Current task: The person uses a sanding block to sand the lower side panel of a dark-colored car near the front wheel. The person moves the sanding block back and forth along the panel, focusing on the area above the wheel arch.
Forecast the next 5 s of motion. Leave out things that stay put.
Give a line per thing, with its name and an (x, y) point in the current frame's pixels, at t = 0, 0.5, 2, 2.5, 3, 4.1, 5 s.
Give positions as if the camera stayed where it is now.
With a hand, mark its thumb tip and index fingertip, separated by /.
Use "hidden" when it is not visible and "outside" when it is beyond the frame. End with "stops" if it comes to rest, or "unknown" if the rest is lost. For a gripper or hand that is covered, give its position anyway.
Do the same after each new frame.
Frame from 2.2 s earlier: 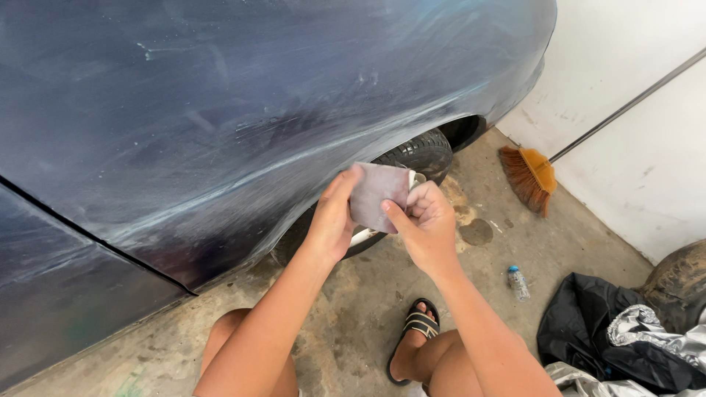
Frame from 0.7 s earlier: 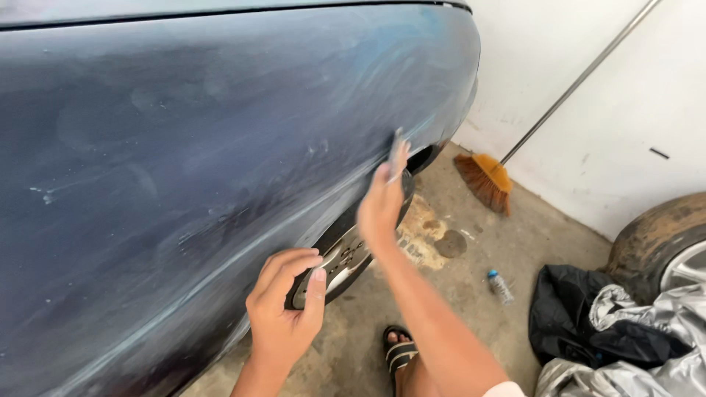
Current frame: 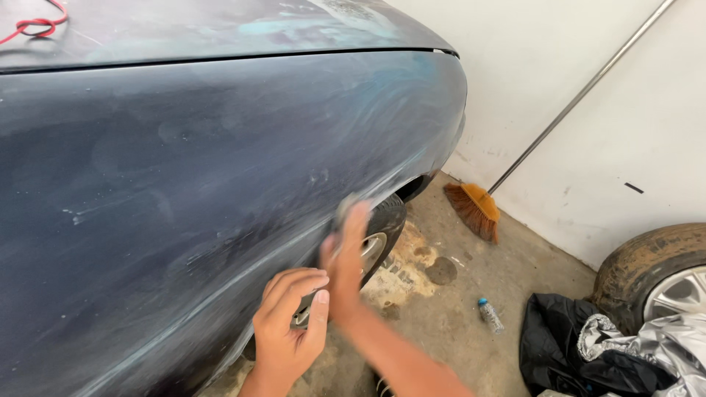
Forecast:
sandpaper-wrapped sanding block: (345, 215) (373, 187) (338, 231) (389, 189) (365, 202) (361, 209) (380, 191)
left hand: (320, 291)/(328, 283) (317, 296)/(322, 286) (314, 289)/(307, 263) (316, 291)/(309, 263) (315, 294)/(309, 266) (287, 299)/(305, 265) (289, 300)/(306, 268)
right hand: (337, 236)/(362, 210) (368, 201)/(392, 175) (327, 250)/(353, 217) (381, 200)/(406, 184) (360, 215)/(383, 188) (352, 225)/(380, 200) (373, 203)/(402, 186)

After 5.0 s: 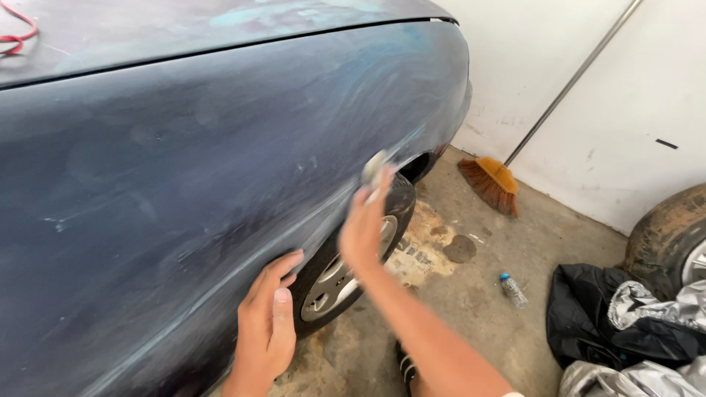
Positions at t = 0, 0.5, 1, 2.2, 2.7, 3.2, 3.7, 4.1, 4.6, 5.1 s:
sandpaper-wrapped sanding block: (374, 174) (355, 182) (340, 206) (373, 170) (382, 166) (351, 201) (381, 173) (357, 191) (377, 171) (399, 151)
right hand: (367, 187)/(397, 167) (348, 197)/(377, 170) (333, 227)/(360, 193) (367, 180)/(394, 160) (376, 177)/(397, 159) (343, 217)/(364, 186) (375, 185)/(400, 170) (357, 204)/(368, 179) (371, 184)/(394, 168) (396, 162)/(405, 145)

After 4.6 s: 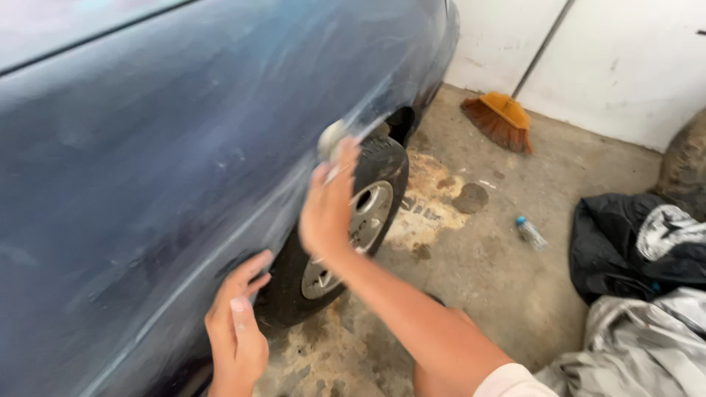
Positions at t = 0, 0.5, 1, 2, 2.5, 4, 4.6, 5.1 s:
sandpaper-wrapped sanding block: (331, 147) (352, 119) (335, 151) (354, 128) (340, 141) (309, 176) (294, 199) (267, 273)
left hand: (238, 297)/(265, 260) (236, 304)/(261, 263) (230, 308)/(254, 266) (226, 317)/(252, 272) (219, 320)/(250, 275) (217, 336)/(254, 288) (218, 347)/(248, 298) (279, 312)/(257, 283)
right hand: (324, 163)/(353, 139) (347, 134)/(361, 109) (330, 167)/(352, 140) (343, 146)/(357, 131) (334, 154)/(363, 132) (284, 197)/(334, 165) (279, 195)/(324, 162) (272, 244)/(298, 196)

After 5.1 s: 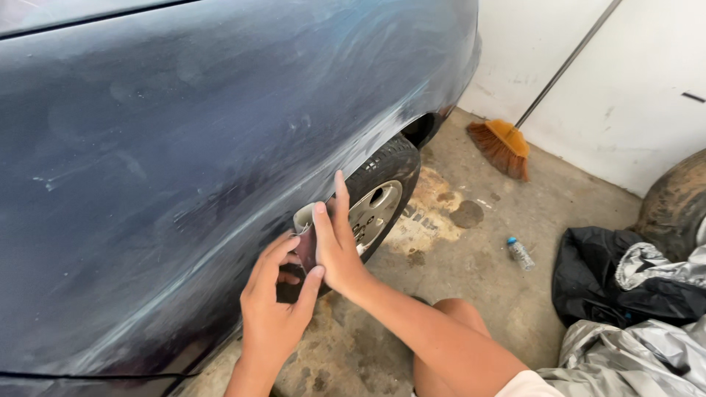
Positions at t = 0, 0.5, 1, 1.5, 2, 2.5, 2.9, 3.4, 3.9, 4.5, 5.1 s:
sandpaper-wrapped sanding block: (308, 234) (322, 239) (347, 223) (356, 226) (349, 240) (343, 235) (345, 236) (369, 182) (381, 153) (404, 135) (389, 149)
left hand: (316, 271)/(299, 241) (310, 255)/(282, 223) (333, 240)/(311, 217) (361, 254)/(345, 221) (333, 246)/(338, 232) (324, 243)/(309, 224) (320, 244)/(303, 214) (338, 256)/(322, 223) (324, 259)/(324, 244) (326, 257)/(327, 243) (331, 248)/(332, 234)
right hand: (318, 207)/(341, 171) (329, 218)/(332, 186) (342, 229)/(347, 220) (354, 228)/(336, 204) (348, 245)/(340, 215) (351, 222)/(347, 220) (365, 198)/(360, 218) (362, 169)/(372, 169) (380, 137)/(382, 148) (413, 116)/(403, 146) (395, 126)/(378, 145)

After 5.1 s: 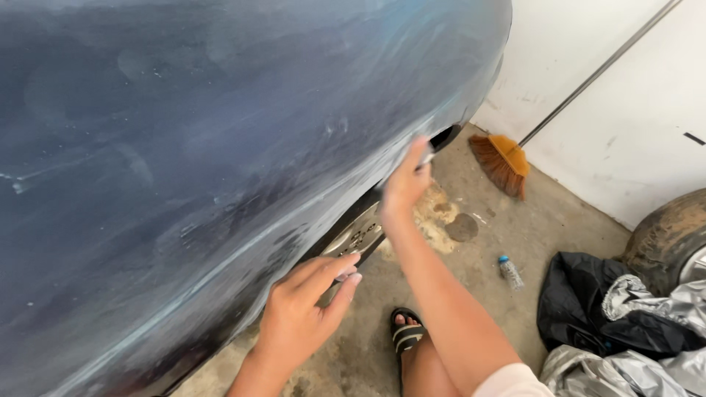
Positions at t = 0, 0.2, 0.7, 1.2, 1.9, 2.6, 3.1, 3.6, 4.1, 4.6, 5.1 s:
sandpaper-wrapped sanding block: (413, 163) (422, 151) (418, 152) (408, 155) (329, 231) (296, 275) (163, 350) (149, 353) (103, 388) (71, 287) (30, 218)
left hand: (353, 276)/(356, 260) (345, 277)/(348, 258) (335, 279)/(337, 259) (335, 284)/(338, 262) (332, 283)/(326, 256) (263, 321)/(267, 299) outside outside outside outside outside
right hand: (423, 139)/(400, 157) (435, 130)/(416, 141) (440, 134)/(418, 150) (430, 134)/(410, 142) (324, 218)/(339, 241) (300, 265)/(314, 263) (195, 318)/(212, 324) (185, 330)/(175, 308) (128, 369)/(135, 339) outside/(113, 269) outside/(59, 184)

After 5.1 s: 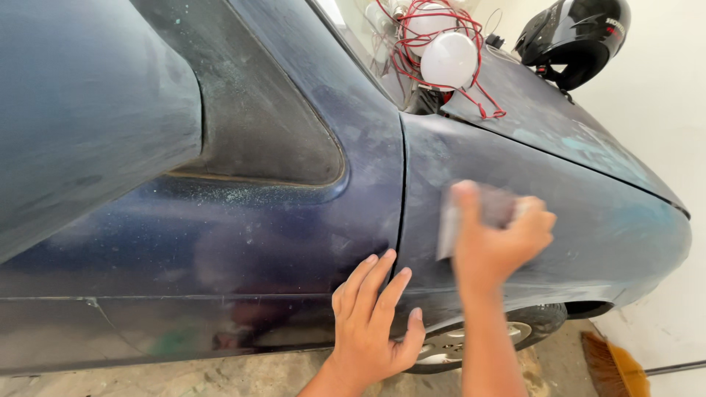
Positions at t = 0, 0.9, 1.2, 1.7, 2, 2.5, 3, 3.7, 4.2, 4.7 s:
sandpaper-wrapped sanding block: (478, 218) (459, 209) (427, 221) (481, 205) (474, 201) (485, 202) (417, 220) (458, 246) (484, 247) (428, 257)
left hand: (413, 309)/(408, 274) (405, 316)/(395, 285) (402, 314)/(394, 287) (401, 316)/(389, 288) (404, 312)/(392, 284) (388, 312)/(377, 286) (393, 309)/(379, 285) (367, 313)/(359, 285) (382, 313)/(367, 282) (385, 312)/(373, 280)
right hand: (464, 186)/(502, 214) (447, 178)/(491, 203) (432, 184)/(474, 220) (472, 174)/(508, 198) (463, 168)/(491, 207) (472, 170)/(504, 206) (398, 195)/(446, 216) (453, 218)/(482, 259) (481, 220)/(507, 265) (417, 238)/(452, 270)

